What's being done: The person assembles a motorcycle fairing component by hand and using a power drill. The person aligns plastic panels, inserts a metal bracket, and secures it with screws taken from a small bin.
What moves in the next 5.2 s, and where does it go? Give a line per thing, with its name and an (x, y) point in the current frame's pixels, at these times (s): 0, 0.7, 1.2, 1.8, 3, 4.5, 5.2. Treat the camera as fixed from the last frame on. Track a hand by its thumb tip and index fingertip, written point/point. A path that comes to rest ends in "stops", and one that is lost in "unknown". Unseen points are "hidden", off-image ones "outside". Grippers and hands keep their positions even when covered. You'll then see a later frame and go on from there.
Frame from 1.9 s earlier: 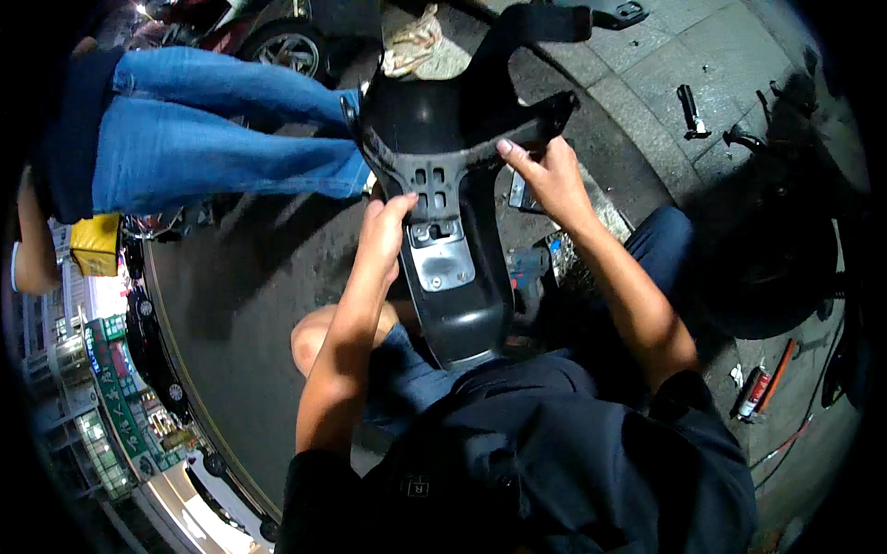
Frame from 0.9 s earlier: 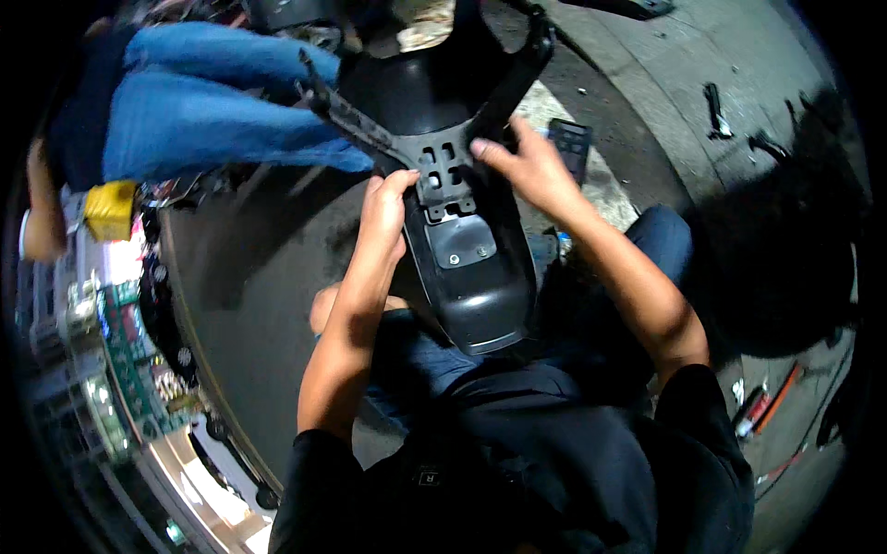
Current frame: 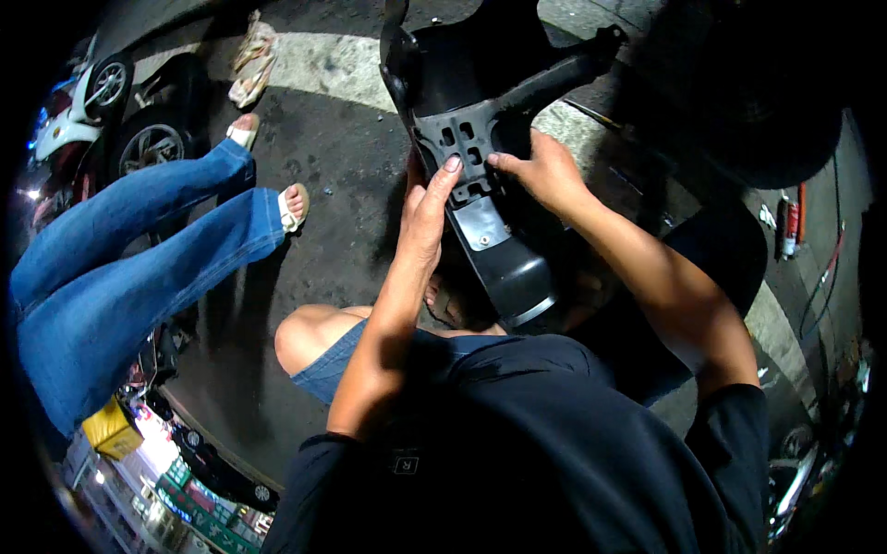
black plastic fender with metal bracket: (468, 159) (455, 189) (479, 193) (480, 201) (474, 206) (369, 176) (255, 209)
left hand: (447, 163)/(459, 160) (428, 187)/(440, 192) (455, 186)/(468, 190) (453, 192)/(465, 197) (451, 191)/(456, 191) (312, 167)/(330, 161) (204, 222)/(189, 194)
right hand: (491, 160)/(521, 149) (492, 193)/(489, 187) (484, 193)/(475, 184) (485, 197)/(472, 191) (483, 202)/(463, 182) (570, 78)/(557, 57) (574, 194)/(580, 189)

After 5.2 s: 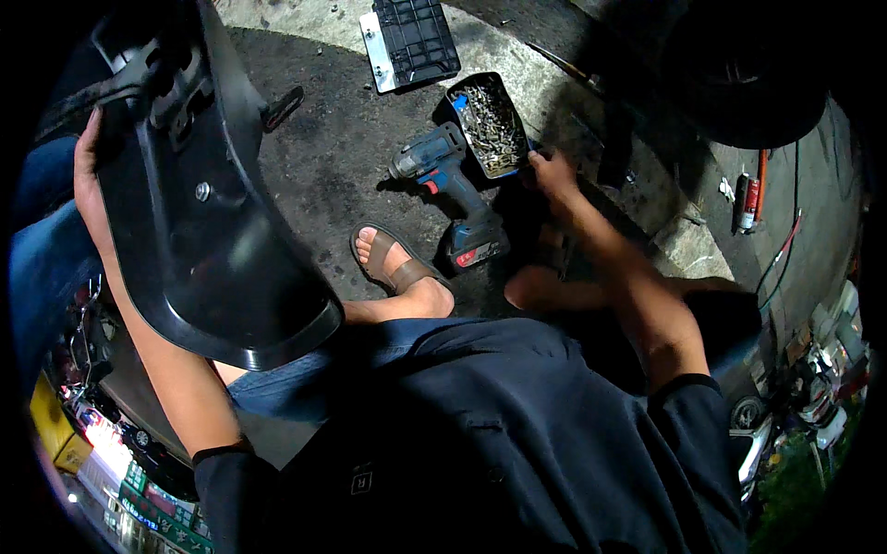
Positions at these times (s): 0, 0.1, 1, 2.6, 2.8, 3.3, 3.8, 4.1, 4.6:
black plastic fender with metal bracket: (173, 125) (197, 110) (175, 138) (172, 146) stops
small bin of screws: (489, 126) (499, 124) (458, 115) stops
left hand: (117, 137)/(109, 106) (135, 114)/(127, 85) (113, 137)/(103, 110) (95, 147)/(94, 117) (98, 146)/(99, 116) (101, 141)/(97, 114) (101, 142)/(96, 114) (93, 144)/(89, 117) (91, 152)/(90, 127)
right hand: (529, 150)/(535, 146) (534, 154)/(539, 153) (463, 162)/(458, 138) (463, 149)/(463, 145) (455, 141)/(454, 133) (467, 169)/(469, 168) (455, 148)/(459, 145) (457, 172)/(456, 162) (459, 166)/(459, 159)

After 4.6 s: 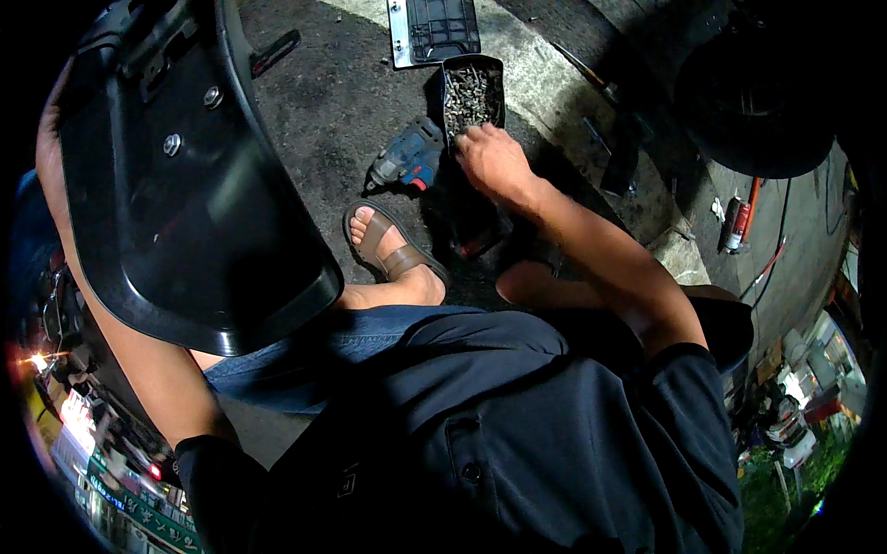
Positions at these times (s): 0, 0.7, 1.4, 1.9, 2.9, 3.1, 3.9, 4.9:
black plastic fender with metal bracket: (164, 101) (169, 94) (175, 94) (181, 87) (181, 89) (176, 98) stops
right hand: (464, 153)/(464, 146) (468, 151)/(466, 146) (473, 118)/(473, 115) (471, 137)/(471, 136) (457, 146)/(464, 117) (459, 161)/(465, 131) (467, 138)/(471, 118) (476, 132)/(474, 123)

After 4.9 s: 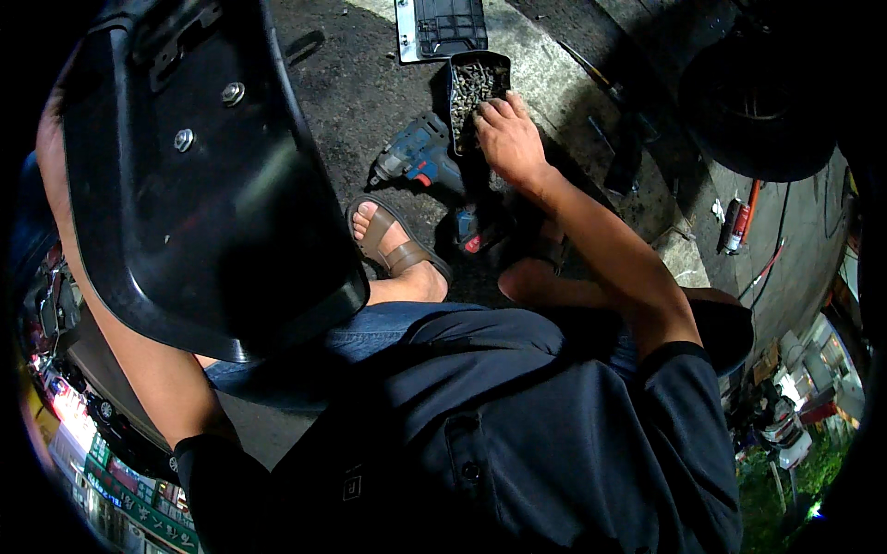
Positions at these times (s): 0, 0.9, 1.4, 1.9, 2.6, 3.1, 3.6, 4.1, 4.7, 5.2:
black plastic fender with metal bracket: (180, 93) (180, 87) (248, 4) outside (371, 3) (370, 13) (357, 5) outside outside outside
right hand: (481, 129)/(478, 119) (476, 109)/(475, 104) (505, 70)/(513, 59) (372, 49)/(351, 11) (366, 49)/(336, 27) (365, 52)/(361, 44) (394, 46)/(385, 33) (370, 48)/(365, 37) (358, 40)/(369, 25) (351, 32)/(361, 20)

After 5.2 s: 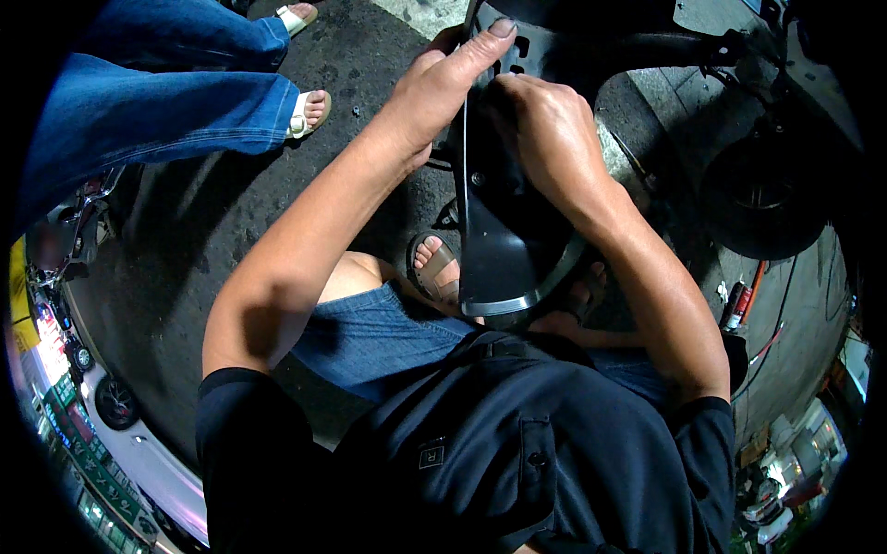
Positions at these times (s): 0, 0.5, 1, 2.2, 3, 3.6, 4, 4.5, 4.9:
black plastic fender with metal bracket: (520, 90) (523, 83) (515, 80) (500, 69) (489, 86) (495, 86) (500, 89) (490, 112) (495, 112)
green cordless drill with long bit: hidden hidden hidden (694, 170) (703, 183) (696, 174) (695, 165) (679, 130) (683, 129)
small metal screw: hidden hidden hidden (475, 90) (458, 106) (462, 105) (464, 104) (455, 117) (457, 118)
left hand: (501, 30)/(509, 69) (491, 29)/(495, 59) (490, 25)/(499, 50) (471, 32)/(488, 53) (476, 52)/(475, 59) (482, 56)/(484, 65) (500, 57)/(487, 60) (499, 68)/(475, 68) (498, 66)/(477, 68)
right hand: (495, 107)/(502, 99) (497, 97)/(495, 92) (488, 99)/(495, 96) (693, 201)/(688, 190) (696, 245)/(702, 194) (692, 235)/(691, 196) (704, 234)/(697, 175) (695, 210)/(676, 147) (695, 204)/(677, 146)

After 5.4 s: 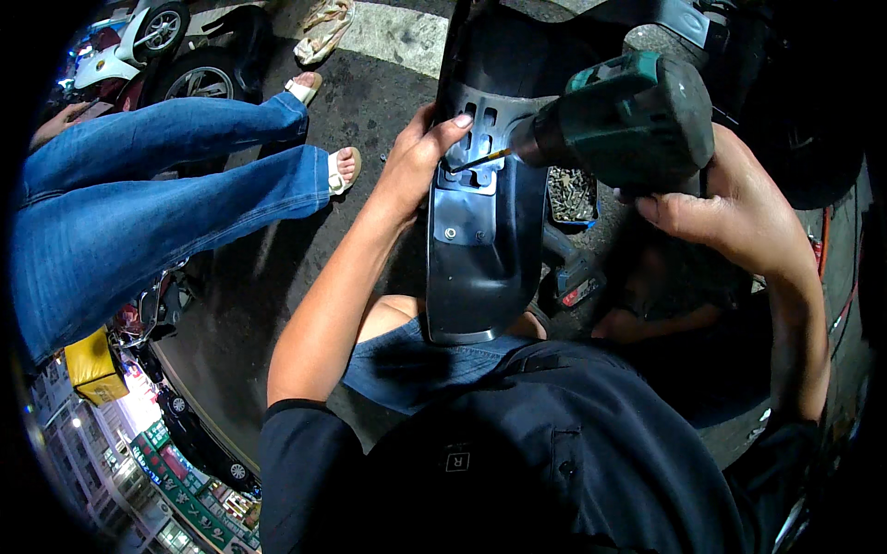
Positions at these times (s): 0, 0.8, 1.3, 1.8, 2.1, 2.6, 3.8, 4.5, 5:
black plastic fender with metal bracket: (481, 152) (478, 149) (474, 145) (464, 139) (445, 132) (388, 127) (314, 166) (322, 156) (348, 159)
green cordless drill with long bit: (628, 125) (661, 155) (681, 170) (771, 117) (820, 92) (680, 176) (668, 191) stops
small metal screw: (450, 170) (450, 170) (447, 164) (444, 164) (438, 163) (361, 125) (295, 161) (303, 155) (322, 156)
left hand: (465, 119)/(458, 113) (456, 121)/(452, 119) (446, 117)/(448, 117) (433, 114)/(452, 123) (405, 117)/(438, 118) (306, 92)/(329, 88) (220, 164)/(233, 134) (228, 152)/(243, 123) (250, 139)/(264, 119)
right hand: (653, 213)/(630, 146) (646, 221)/(624, 160) (647, 216)/(622, 145) (704, 196)/(674, 122) (814, 152)/(791, 116) (695, 167)/(678, 163) (569, 222)/(566, 214) (569, 212)/(568, 204) (566, 162)/(568, 160)

